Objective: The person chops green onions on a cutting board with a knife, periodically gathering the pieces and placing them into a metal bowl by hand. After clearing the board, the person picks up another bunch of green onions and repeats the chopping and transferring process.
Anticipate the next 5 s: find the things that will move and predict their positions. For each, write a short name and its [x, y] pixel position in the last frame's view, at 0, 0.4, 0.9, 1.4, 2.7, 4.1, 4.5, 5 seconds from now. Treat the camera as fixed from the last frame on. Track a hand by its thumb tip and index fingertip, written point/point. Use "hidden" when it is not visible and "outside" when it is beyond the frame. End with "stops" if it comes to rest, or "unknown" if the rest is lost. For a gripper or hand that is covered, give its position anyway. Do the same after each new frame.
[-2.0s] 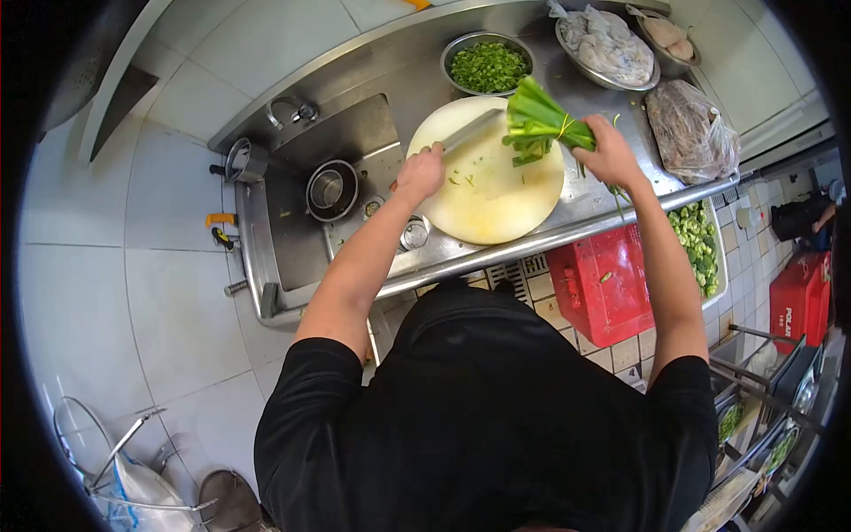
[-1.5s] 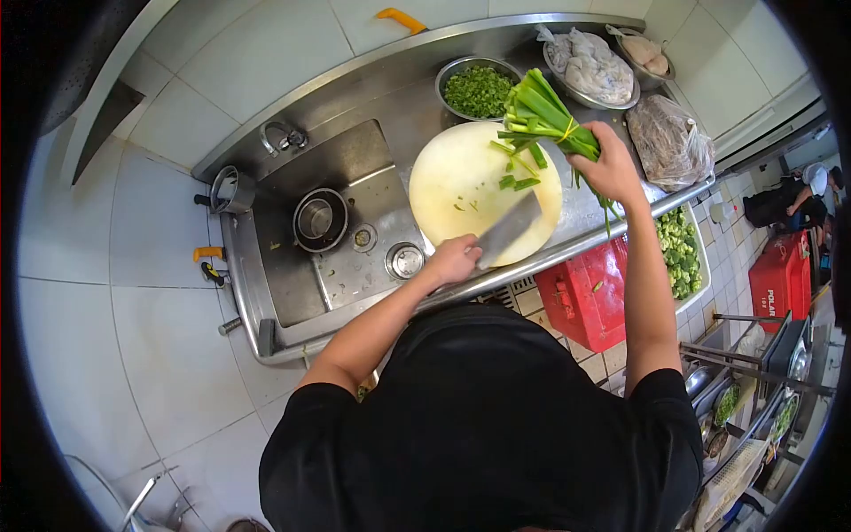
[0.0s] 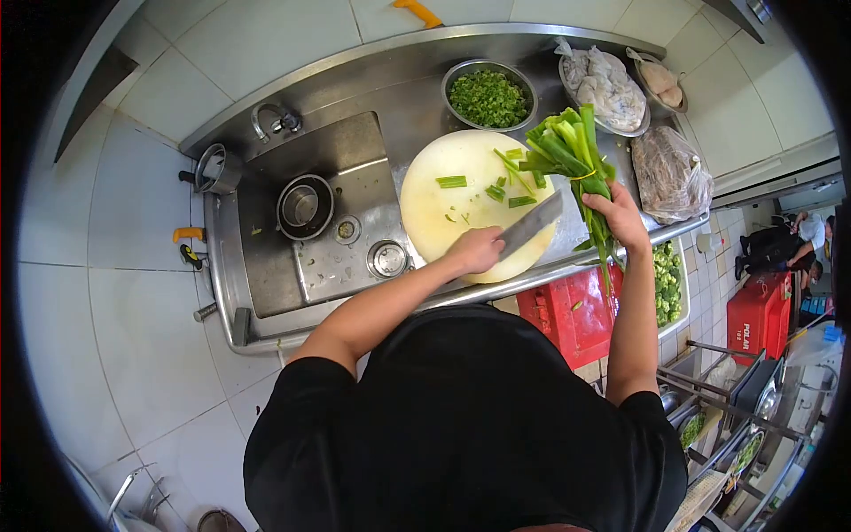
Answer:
cleaver with wooden handle: [523, 229] [485, 210] [422, 201] [422, 168] [425, 166] stops
tied bunch of green onions: [580, 168] [555, 196] [588, 206] [583, 216] stops
loose green onion pieces: [509, 181] [509, 181] [509, 181] [509, 181] [493, 207] [474, 211] [473, 214] [471, 207]
left hand: [504, 244]/[497, 241] [478, 231]/[472, 227] [401, 230]/[397, 229] [401, 202]/[398, 192] [405, 202]/[403, 192] [407, 202]/[407, 188] [407, 204]/[408, 191] [406, 199]/[404, 185]
right hand: [587, 196]/[583, 179] [562, 225]/[567, 207] [583, 218]/[596, 211] [538, 186]/[542, 173] [442, 211]/[456, 196] [477, 223]/[498, 203] [520, 238]/[525, 239] [467, 238]/[477, 193]

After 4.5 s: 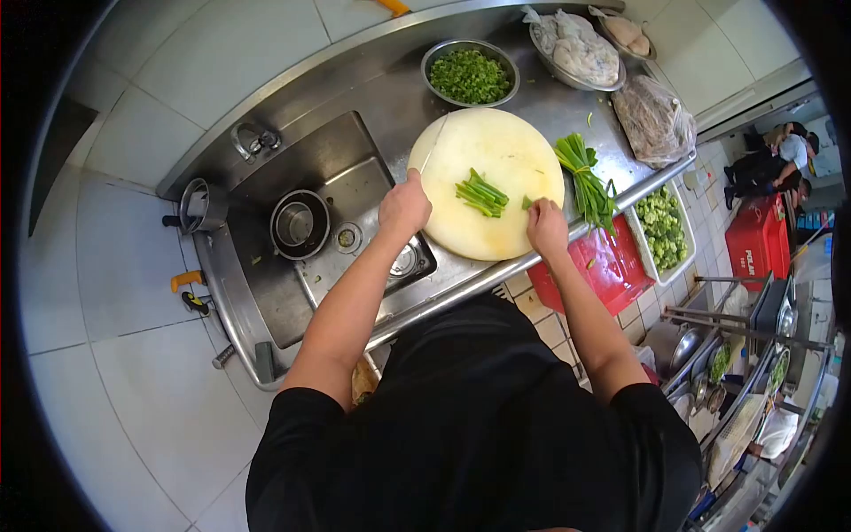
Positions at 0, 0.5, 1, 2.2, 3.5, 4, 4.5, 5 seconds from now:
cleaver with wooden handle: [429, 150] [428, 150] [436, 153] [430, 155] [427, 167] [426, 166] [441, 176] [466, 207]
loose green onion pieces: [481, 194] [478, 188] [464, 190] [473, 192] [475, 204] [472, 205] [470, 206] [472, 212]
left hand: [418, 196]/[414, 183] [415, 192]/[408, 178] [422, 199]/[415, 187] [419, 196]/[411, 193] [416, 197]/[403, 195] [415, 198]/[403, 192] [427, 206]/[417, 204] [447, 243]/[438, 240]
right hand: [533, 209]/[537, 208] [481, 219]/[482, 172] [460, 206]/[473, 161] [490, 196]/[497, 169] [574, 180]/[572, 178] [482, 221]/[495, 174] [470, 173]/[469, 173] [483, 227]/[488, 190]

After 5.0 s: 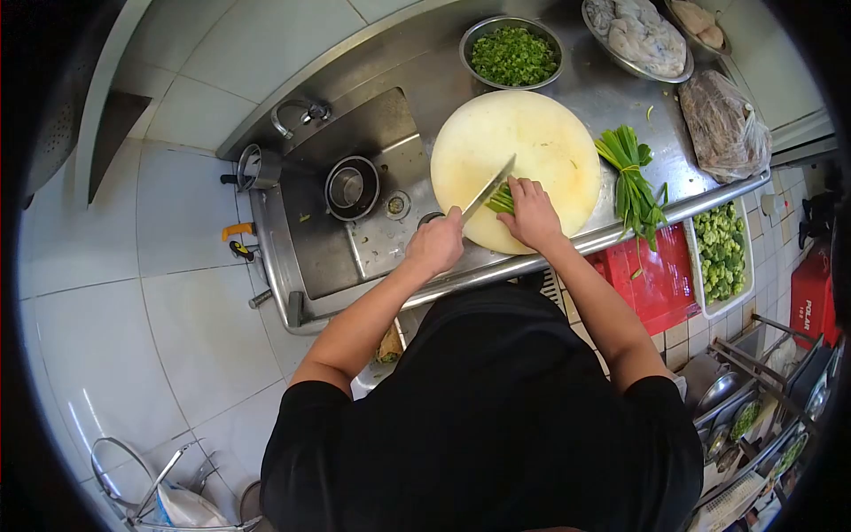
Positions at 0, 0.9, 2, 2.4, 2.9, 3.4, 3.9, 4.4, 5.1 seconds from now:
cleaver with wooden handle: [484, 194] [485, 198] [495, 202] [487, 216] [493, 213] [502, 214] [509, 210] [512, 211] [514, 218]
left hand: [458, 228]/[452, 224] [454, 241]/[453, 230] [460, 252]/[460, 238] [463, 257]/[457, 248] [475, 247]/[468, 238] [476, 258]/[469, 248] [484, 247]/[476, 239] [487, 249]/[480, 239] [483, 262]/[477, 252]
right hand: [504, 216]/[515, 178] [505, 216]/[503, 209] [506, 223]/[503, 215] [510, 218]/[506, 210] [510, 219]/[509, 211] [518, 223]/[514, 217] [520, 222]/[519, 217] [520, 225]/[520, 219] [529, 226]/[529, 221]

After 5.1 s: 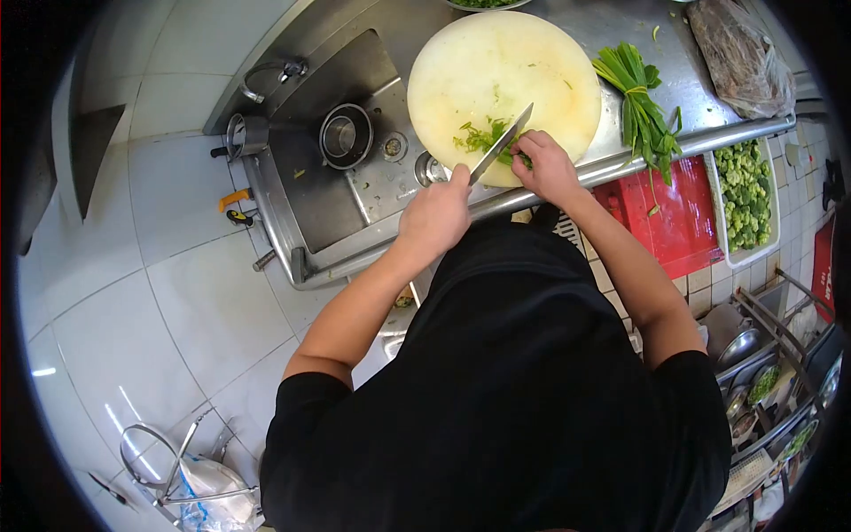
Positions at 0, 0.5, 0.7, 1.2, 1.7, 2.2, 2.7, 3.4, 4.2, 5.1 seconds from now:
cleaver with wooden handle: [497, 148] [504, 148] [501, 158] [491, 126] [490, 139] [494, 141] [492, 154] [508, 144] [512, 153] [490, 144]
left hand: [466, 199]/[459, 189] [476, 196]/[468, 187] [480, 201]/[469, 194] [469, 165]/[459, 160] [461, 183]/[452, 176] [469, 183]/[459, 176] [470, 197]/[458, 189] [485, 185]/[474, 179] [490, 195]/[479, 186] [473, 181]/[461, 175]
right hand: [520, 157]/[520, 151] [520, 162]/[519, 154] [522, 161]/[521, 152] [504, 150]/[504, 143] [508, 154]/[508, 146] [508, 153]/[510, 146] [515, 156]/[514, 150] [520, 164]/[518, 156] [532, 165]/[527, 158] [563, 155]/[560, 134]

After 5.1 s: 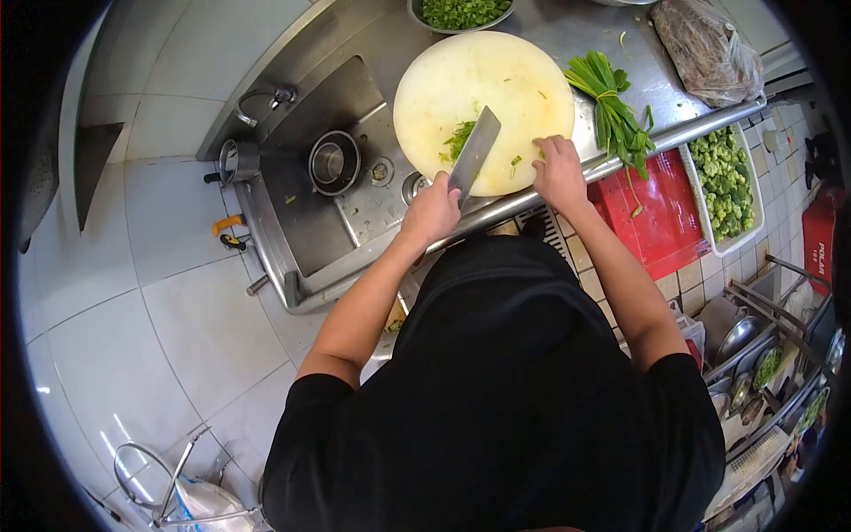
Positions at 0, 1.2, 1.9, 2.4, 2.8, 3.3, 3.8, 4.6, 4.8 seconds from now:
cleaver with wooden handle: [472, 157] [474, 158] [481, 160] [504, 140] [398, 138] [444, 157] [475, 101] [411, 24] [416, 115]
loose green onion pieces: [459, 140] [459, 140] [459, 140] [459, 140] [459, 140] [466, 138] [486, 63] hidden hidden
left hand: [458, 193]/[446, 188] [449, 193]/[439, 186] [458, 199]/[448, 193] [451, 181]/[441, 163] [374, 172]/[365, 162] [440, 181]/[441, 185] [485, 137]/[479, 131] [407, 60]/[401, 64] [405, 148]/[402, 151]
right hand: [541, 162]/[537, 143] [500, 155]/[504, 153] [509, 169]/[511, 167] [445, 129]/[455, 90] [504, 110]/[520, 83] [457, 132]/[485, 109] [474, 57]/[492, 41] outside [596, 91]/[636, 84]

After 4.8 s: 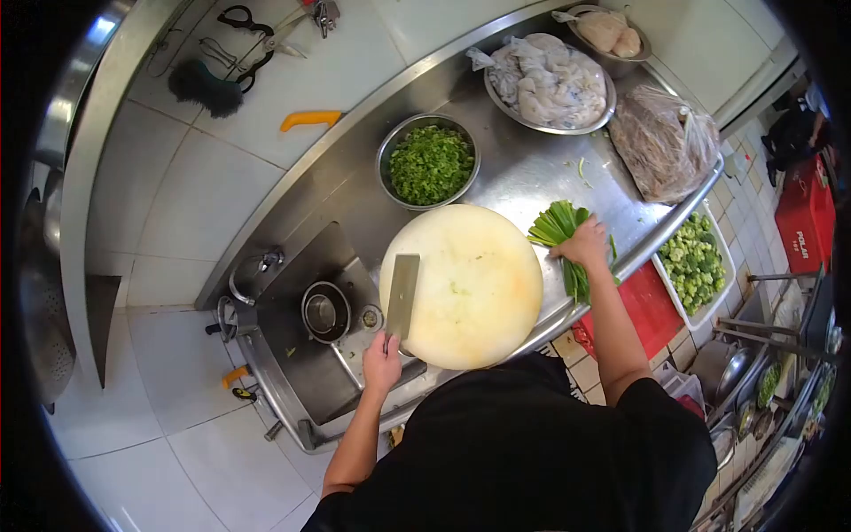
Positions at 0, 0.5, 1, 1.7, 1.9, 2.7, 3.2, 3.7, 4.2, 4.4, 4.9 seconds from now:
cleaver with wooden handle: [400, 302] [407, 304] [412, 305] [419, 306] [414, 306] [420, 312] [419, 311] [424, 321] [439, 330] [433, 325] [444, 323]
tied bunch of green onions: [569, 242] [529, 251] [480, 311] [504, 304] [505, 306] [499, 321] [497, 318] [500, 326] [510, 331] stops
left hand: [396, 337]/[393, 336] [399, 336]/[395, 327] [413, 347]/[410, 334] [414, 353]/[410, 342] [413, 353]/[407, 342] [419, 357]/[413, 344] [418, 356]/[409, 345] [417, 362]/[410, 353] [428, 370]/[421, 364] [422, 366]/[416, 358] [429, 368]/[423, 359]
right hand: [560, 241]/[596, 219] [517, 264]/[522, 224] [468, 344]/[473, 279] [453, 322]/[461, 279] [438, 333]/[457, 274] [450, 327]/[443, 296] [449, 312]/[450, 307] [451, 317]/[451, 312] [466, 326]/[464, 320] stops

